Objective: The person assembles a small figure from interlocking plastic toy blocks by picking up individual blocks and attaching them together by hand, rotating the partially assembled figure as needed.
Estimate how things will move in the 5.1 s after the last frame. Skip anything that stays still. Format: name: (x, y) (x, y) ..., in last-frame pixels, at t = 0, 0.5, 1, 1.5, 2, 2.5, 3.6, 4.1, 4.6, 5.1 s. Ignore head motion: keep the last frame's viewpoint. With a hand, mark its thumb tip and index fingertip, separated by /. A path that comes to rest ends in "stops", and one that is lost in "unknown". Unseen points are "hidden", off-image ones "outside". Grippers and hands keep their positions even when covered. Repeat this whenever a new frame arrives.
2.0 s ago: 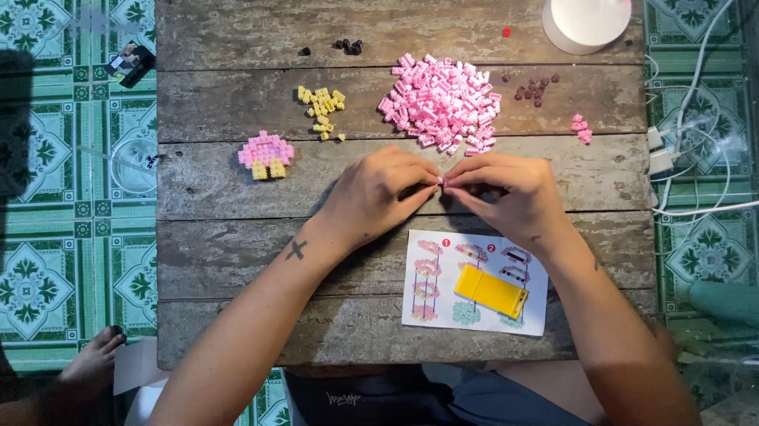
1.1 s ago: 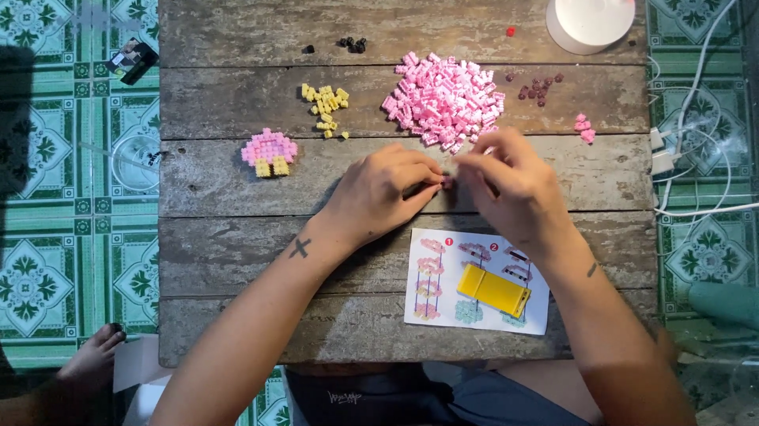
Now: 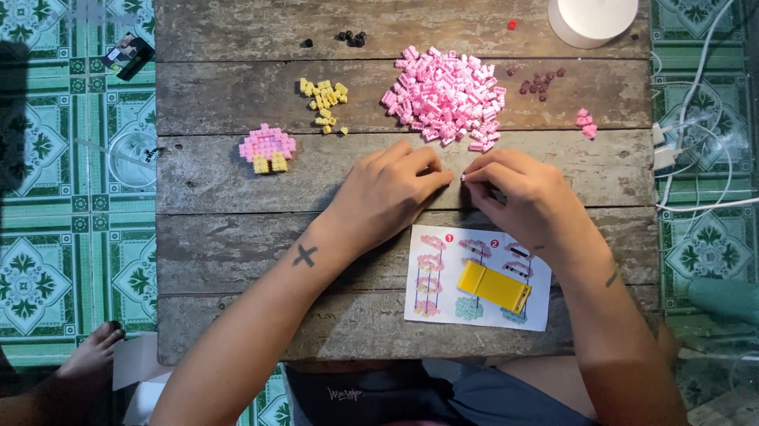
small pink block assembly: hidden (447, 180) (450, 181) (450, 181) (447, 180) (444, 170) (444, 156) (445, 155) (444, 156) (432, 150)
pink block: (477, 147) (477, 147) (477, 147) (477, 147) (477, 147) (479, 149) (461, 164) (462, 163) (460, 163) hidden
left hand: (439, 180)/(438, 183) (436, 184)/(439, 181) (434, 188)/(440, 184) (435, 187)/(441, 184) (434, 186)/(439, 184) (429, 181)/(441, 164) (448, 169)/(444, 148) (451, 168)/(447, 149) (452, 169)/(448, 149) (432, 157)/(441, 144)
right hand: (475, 193)/(472, 180) (471, 198)/(472, 184) (464, 196)/(466, 187) (463, 193)/(466, 187) (464, 191)/(463, 187) (485, 156)/(478, 143) (465, 165)/(468, 167) (465, 168)/(474, 163) (464, 169)/(468, 162) (514, 140)/(500, 136)

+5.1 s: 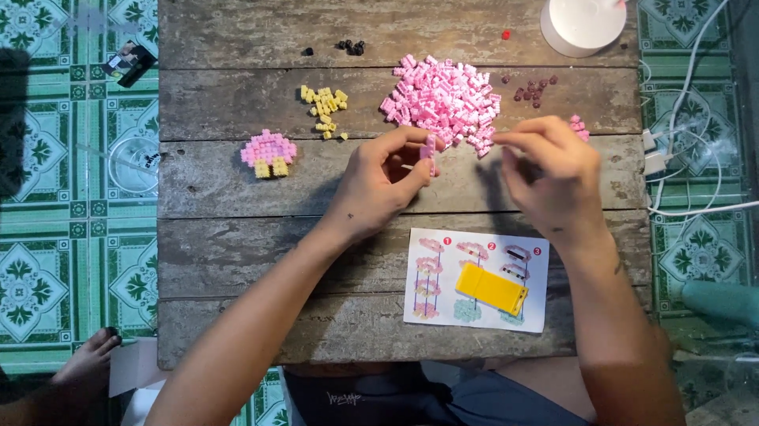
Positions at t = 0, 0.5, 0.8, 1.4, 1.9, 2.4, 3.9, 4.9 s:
small pink block assembly: (429, 155) (446, 186) stops
pink block: (483, 151) (480, 147) (465, 178) (450, 188) (452, 185) (452, 184) hidden hidden
pink block: hidden hidden hidden hidden hidden hidden (464, 153) (449, 194)
left hand: (430, 162)/(438, 149) (435, 186)/(445, 176) (426, 185)/(430, 179) (433, 188)/(431, 189) (434, 186)/(434, 188) (434, 188)/(434, 189) (429, 179)/(433, 183) (437, 189)/(430, 188)
right hand: (509, 145)/(495, 141) (489, 162)/(488, 151) (474, 182)/(474, 174) (462, 199)/(463, 188) (466, 197)/(464, 188) (466, 195)/(462, 187) (474, 158)/(464, 155) (459, 201)/(457, 199)

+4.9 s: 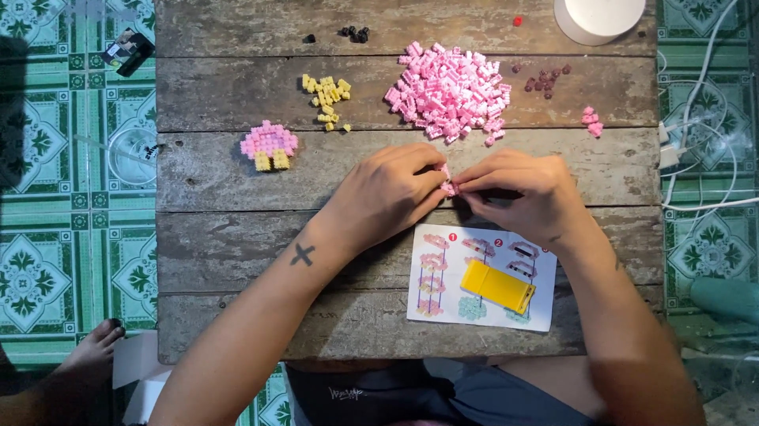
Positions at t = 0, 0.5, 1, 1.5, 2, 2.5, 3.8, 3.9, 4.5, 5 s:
small pink block assembly: (446, 182) (446, 183) (447, 181) (444, 180) (449, 186) (455, 169) (445, 173) (446, 173) (453, 181) (452, 186)
pink block: hidden hidden hidden hidden hidden hidden (498, 160) (484, 183) stops
left hand: (441, 182)/(435, 181) (441, 182)/(435, 182) (441, 183)/(435, 183) (442, 183)/(432, 184) (442, 187)/(430, 184) (433, 172)/(433, 165) (442, 159)/(447, 140) (443, 161)/(448, 141) (457, 174)/(462, 152) (459, 178)/(462, 158)
right hand: (464, 195)/(462, 192) (465, 194)/(461, 192) (467, 195)/(463, 192) (465, 196)/(457, 190) (477, 191)/(473, 187) (521, 134)/(505, 128) (486, 164)/(487, 157) (493, 147)/(489, 148) (478, 163)/(478, 142) (472, 176)/(472, 150)

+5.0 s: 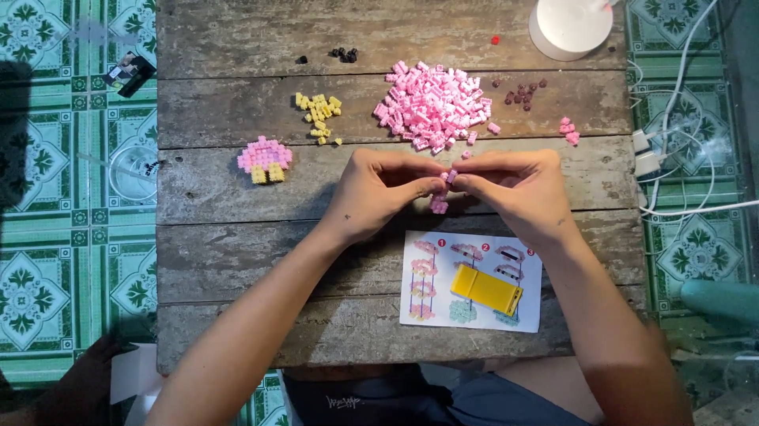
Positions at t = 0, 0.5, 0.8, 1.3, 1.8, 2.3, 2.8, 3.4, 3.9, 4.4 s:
small pink block assembly: (440, 195) (442, 195) (436, 185) (429, 199) (424, 198) (421, 202) (426, 199) (428, 200) (431, 198) (434, 193)
pink block: (469, 191) (469, 191) (469, 191) (471, 186) (462, 180) (434, 177) (431, 175) hidden hidden hidden
left hand: (445, 187)/(447, 168) (443, 191)/(447, 173) (437, 176)/(440, 142) (429, 181)/(438, 174) (425, 174)/(427, 164) (414, 191)/(419, 187) (417, 193)/(421, 187) (418, 189)/(420, 188) stops
right hand: (459, 185)/(457, 161) (454, 188)/(454, 168) (471, 170)/(467, 160) (480, 196)/(474, 181) (474, 188)/(468, 182) (444, 187)/(442, 182) (443, 181)/(439, 180) (442, 183)/(434, 174) (436, 178)/(429, 170) (451, 149)/(440, 142)

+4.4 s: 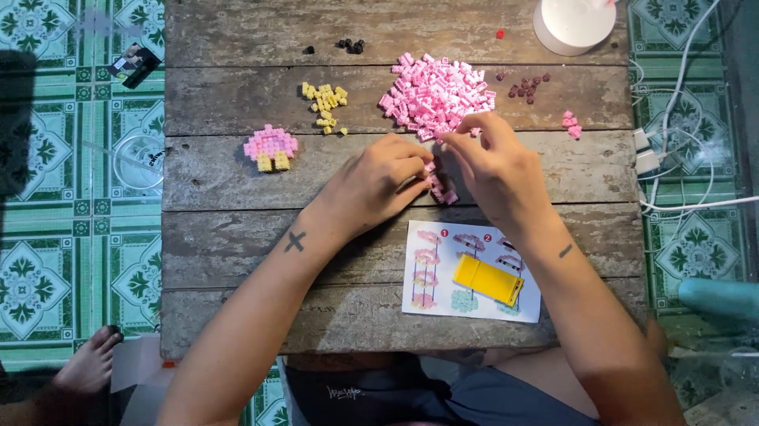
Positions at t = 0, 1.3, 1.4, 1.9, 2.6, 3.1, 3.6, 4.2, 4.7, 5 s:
pink block: (439, 140) hidden hidden (456, 162) (434, 176) (433, 177) (432, 176) hidden hidden hidden
right hand: (455, 142)/(445, 135) (464, 166)/(462, 162) (467, 169)/(462, 164) (469, 167)/(462, 158) (445, 187)/(442, 179) (446, 184)/(443, 178) (447, 186)/(439, 178) (451, 156)/(447, 150) (462, 175)/(456, 166) (455, 177)/(452, 163)

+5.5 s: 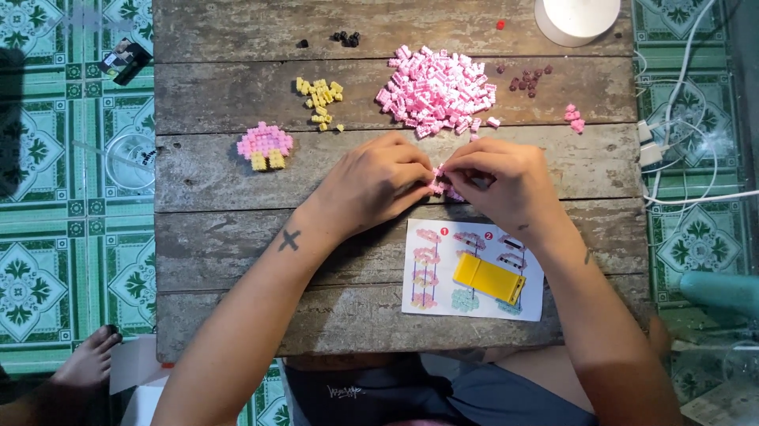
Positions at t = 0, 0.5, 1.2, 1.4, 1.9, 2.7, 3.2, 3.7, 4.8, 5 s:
pink block: (474, 137) (474, 137) (474, 137) (474, 137) (474, 137) (473, 138) (474, 138) (465, 151) (446, 169) (446, 170)
right hand: (453, 177)/(449, 170) (455, 173)/(450, 167) (451, 172)/(450, 169) (452, 174)/(450, 168) (450, 177)/(448, 172) (480, 145)/(480, 137) (487, 137)/(477, 136) (479, 154)/(469, 146) (453, 174)/(459, 170) (453, 176)/(459, 170)

